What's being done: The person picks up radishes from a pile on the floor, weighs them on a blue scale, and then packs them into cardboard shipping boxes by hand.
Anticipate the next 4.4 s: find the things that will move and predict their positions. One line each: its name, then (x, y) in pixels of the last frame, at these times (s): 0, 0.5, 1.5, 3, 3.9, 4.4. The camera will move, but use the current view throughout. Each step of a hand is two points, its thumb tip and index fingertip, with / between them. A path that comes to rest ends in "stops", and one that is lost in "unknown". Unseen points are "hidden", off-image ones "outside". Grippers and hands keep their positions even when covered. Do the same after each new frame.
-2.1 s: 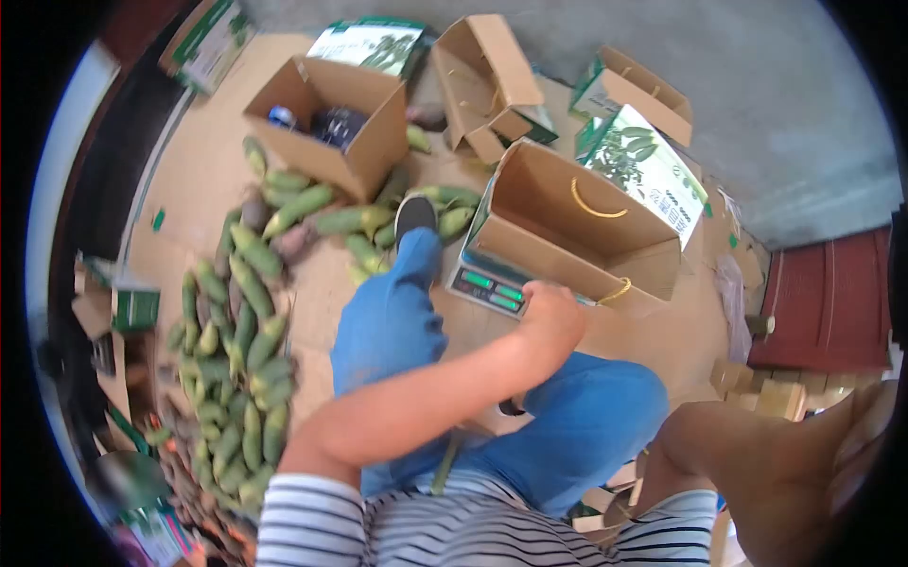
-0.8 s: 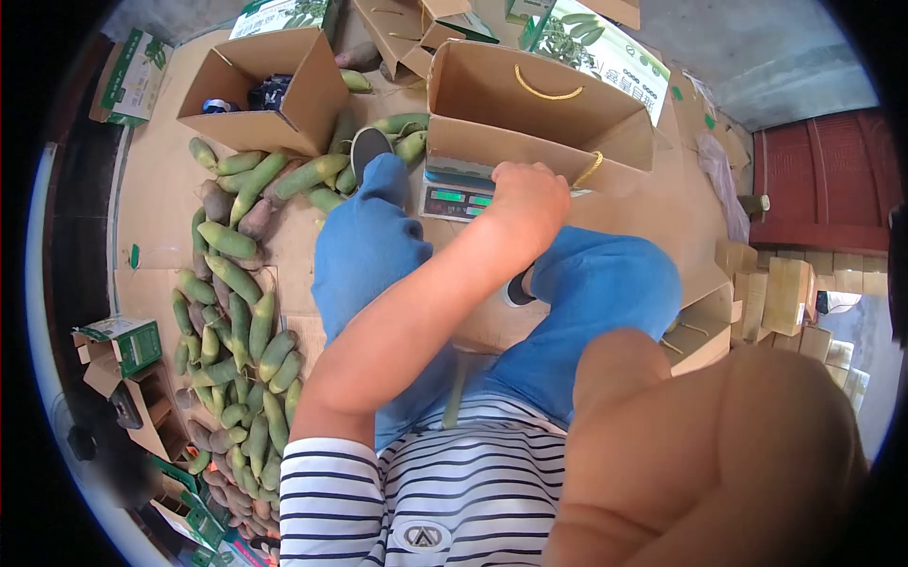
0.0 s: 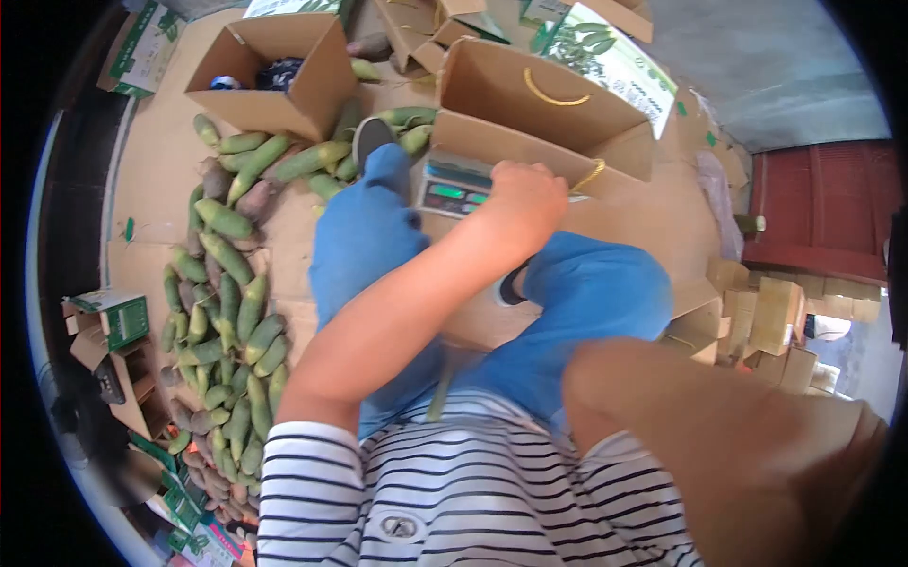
green radish: hidden hidden (254, 341) (263, 339) (305, 315) (269, 325)
small green radish: hidden hidden (262, 354) (262, 354) (285, 326) (252, 332)
left hand: (543, 209)/(543, 194) (447, 239)/(422, 192) (267, 348)/(253, 347) (352, 306)/(339, 300) (341, 299)/(319, 299) (268, 394)/(252, 388)
right hand: outside (514, 188)/(502, 150) (363, 255)/(353, 250) (320, 247)/(338, 243) (309, 243)/(328, 241) (312, 245)/(333, 239)

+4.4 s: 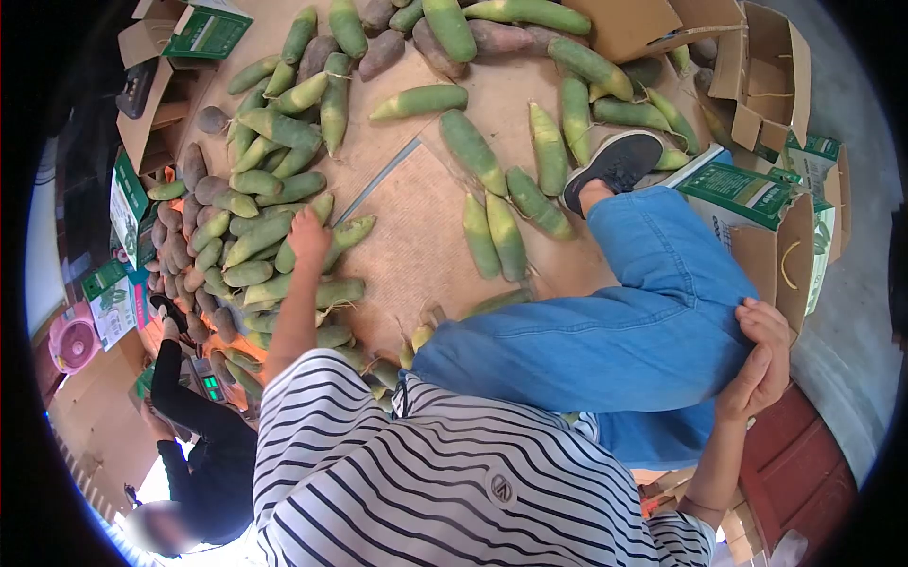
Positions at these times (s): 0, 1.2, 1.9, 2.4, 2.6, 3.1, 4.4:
curved green radish: (345, 238) (367, 237) (402, 202) stops
long green radish: (302, 232) (311, 242) (514, 234) (509, 221) stops
thick green radish: (279, 128) (279, 128) (279, 128) (277, 126) (275, 125) (492, 185) (635, 206)
left hand: (325, 228)/(311, 209) (372, 255)/(358, 229) (532, 260)/(533, 226) (318, 139)/(303, 132) (306, 123)/(303, 124) (462, 227)/(447, 192) (358, 296)/(347, 270)

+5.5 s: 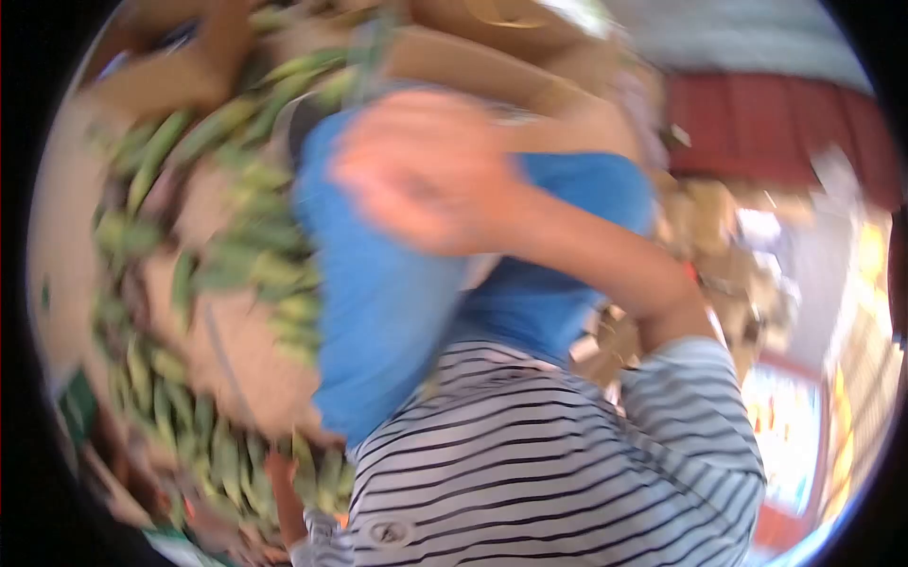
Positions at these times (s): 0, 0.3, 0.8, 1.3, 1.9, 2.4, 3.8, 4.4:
left hand: (296, 460)/(273, 443) (268, 368)/(245, 339) (302, 293)/(286, 246) (384, 318)/(381, 268) (374, 341)/(371, 303) (261, 284)/(239, 244) (267, 261)/(264, 279) (256, 267)/(262, 263)
right hand: (360, 192)/(363, 177) (313, 199)/(350, 191) (287, 170)/(305, 167) (302, 180)/(290, 176) (362, 149)/(340, 141) (463, 173)/(452, 161) (522, 82)/(513, 65) (534, 78)/(523, 77)

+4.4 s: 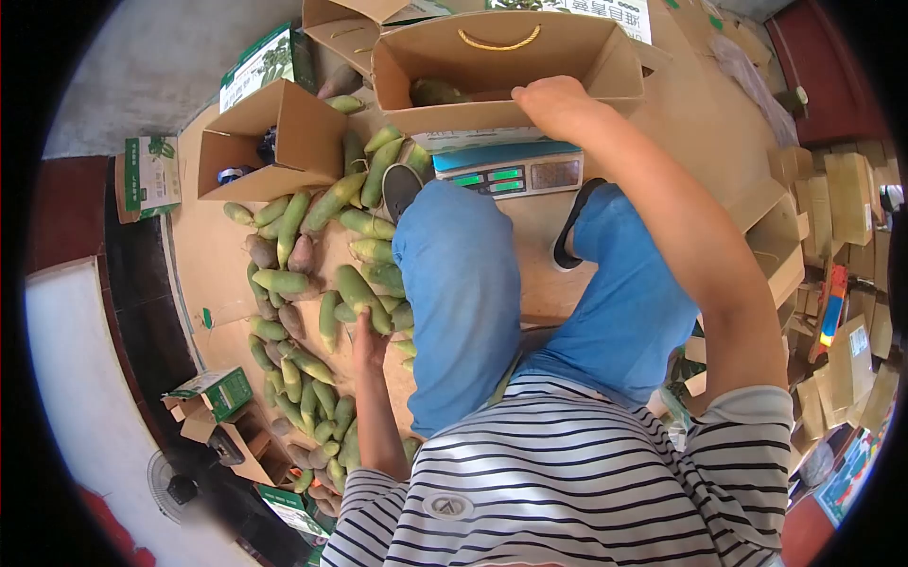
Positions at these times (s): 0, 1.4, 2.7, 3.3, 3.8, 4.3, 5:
thick green radish: (389, 277) (389, 277) (373, 103) hidden hidden hidden hidden
left hand: (364, 308)/(373, 304) (398, 291)/(397, 301) (348, 176)/(352, 140) (429, 349)/(417, 348) (428, 347)/(420, 345) (407, 342)/(396, 330) (421, 335)/(402, 321)
right hand: (536, 107)/(532, 108) (529, 106)/(524, 94) (530, 106)/(528, 101) (521, 114)/(521, 103) (520, 110)/(513, 91) (520, 109)/(514, 89) (520, 113)/(523, 101)

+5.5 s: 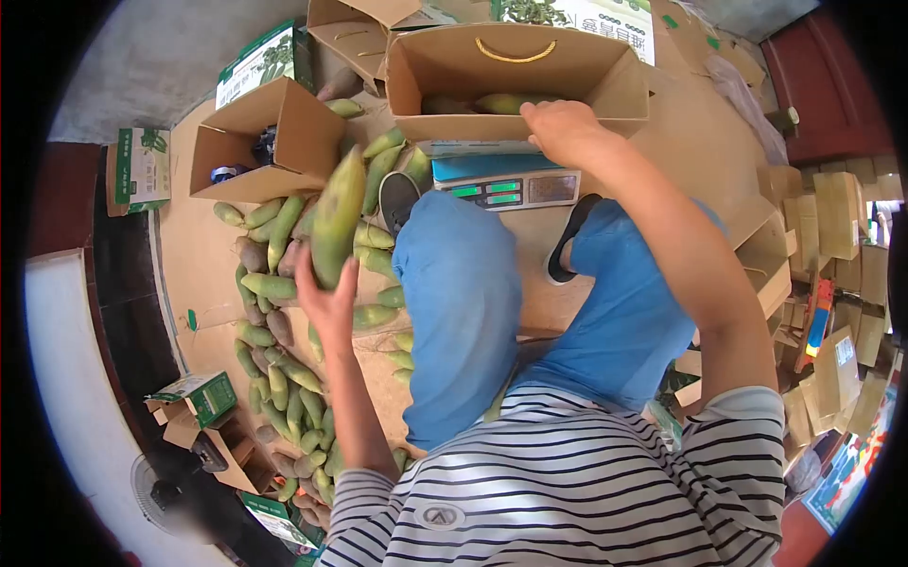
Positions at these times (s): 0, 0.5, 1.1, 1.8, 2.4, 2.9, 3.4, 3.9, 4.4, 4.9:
green radish with pale tip: (373, 316) (373, 316) (373, 316) (365, 314) (383, 120) (472, 101) (472, 101) hidden hidden hidden
green radish: (418, 347) (418, 347) (418, 347) (418, 347) (418, 347) (418, 347) hidden hidden hidden (529, 51)
long green radish: (338, 215) (533, 94) hidden hidden hidden hidden hidden hidden hidden hidden
left hand: (348, 261)/(316, 247) (398, 223)/(379, 206) (375, 338)/(372, 343) (360, 312)/(370, 316) (376, 190)/(330, 153) (397, 232)/(384, 223) (423, 351)/(412, 347) (410, 325)/(399, 318) (370, 237)/(352, 229) (464, 65)/(452, 36)
right hand: (543, 131)/(539, 122) (538, 130)/(538, 117) (523, 134)/(529, 114) (522, 134)/(522, 107) (530, 138)/(533, 118) (532, 138)/(539, 117) (531, 134)/(537, 113) (515, 138)/(509, 127) (488, 133)/(484, 118) (493, 139)/(494, 126)

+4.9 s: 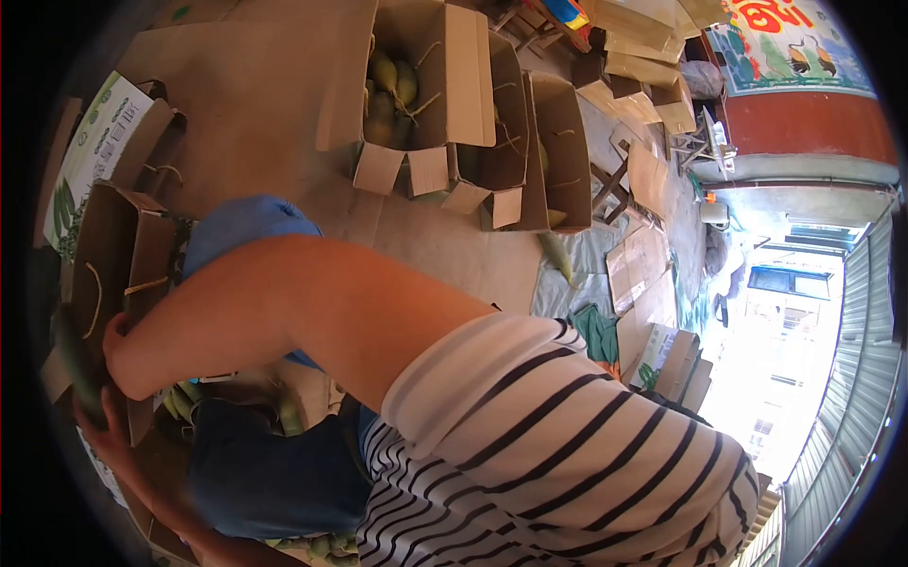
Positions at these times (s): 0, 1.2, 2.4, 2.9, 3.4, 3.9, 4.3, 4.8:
slender green radish: (281, 467) (281, 467) (281, 468) (96, 362) (111, 297) stops
left hand: (97, 395)/(79, 390) (312, 456)/(292, 462) (294, 480)/(297, 486) (121, 460)/(100, 474) (212, 485)/(195, 485) (216, 513)/(203, 515) (210, 522)/(199, 525) (214, 557)/(209, 563)
right hand: (151, 375)/(144, 358) (131, 378)/(114, 365) (83, 369)/(74, 354) (65, 319)/(55, 299) (63, 332)/(59, 309) (116, 339)/(111, 319) (122, 341)/(113, 322) (102, 369)/(97, 352)

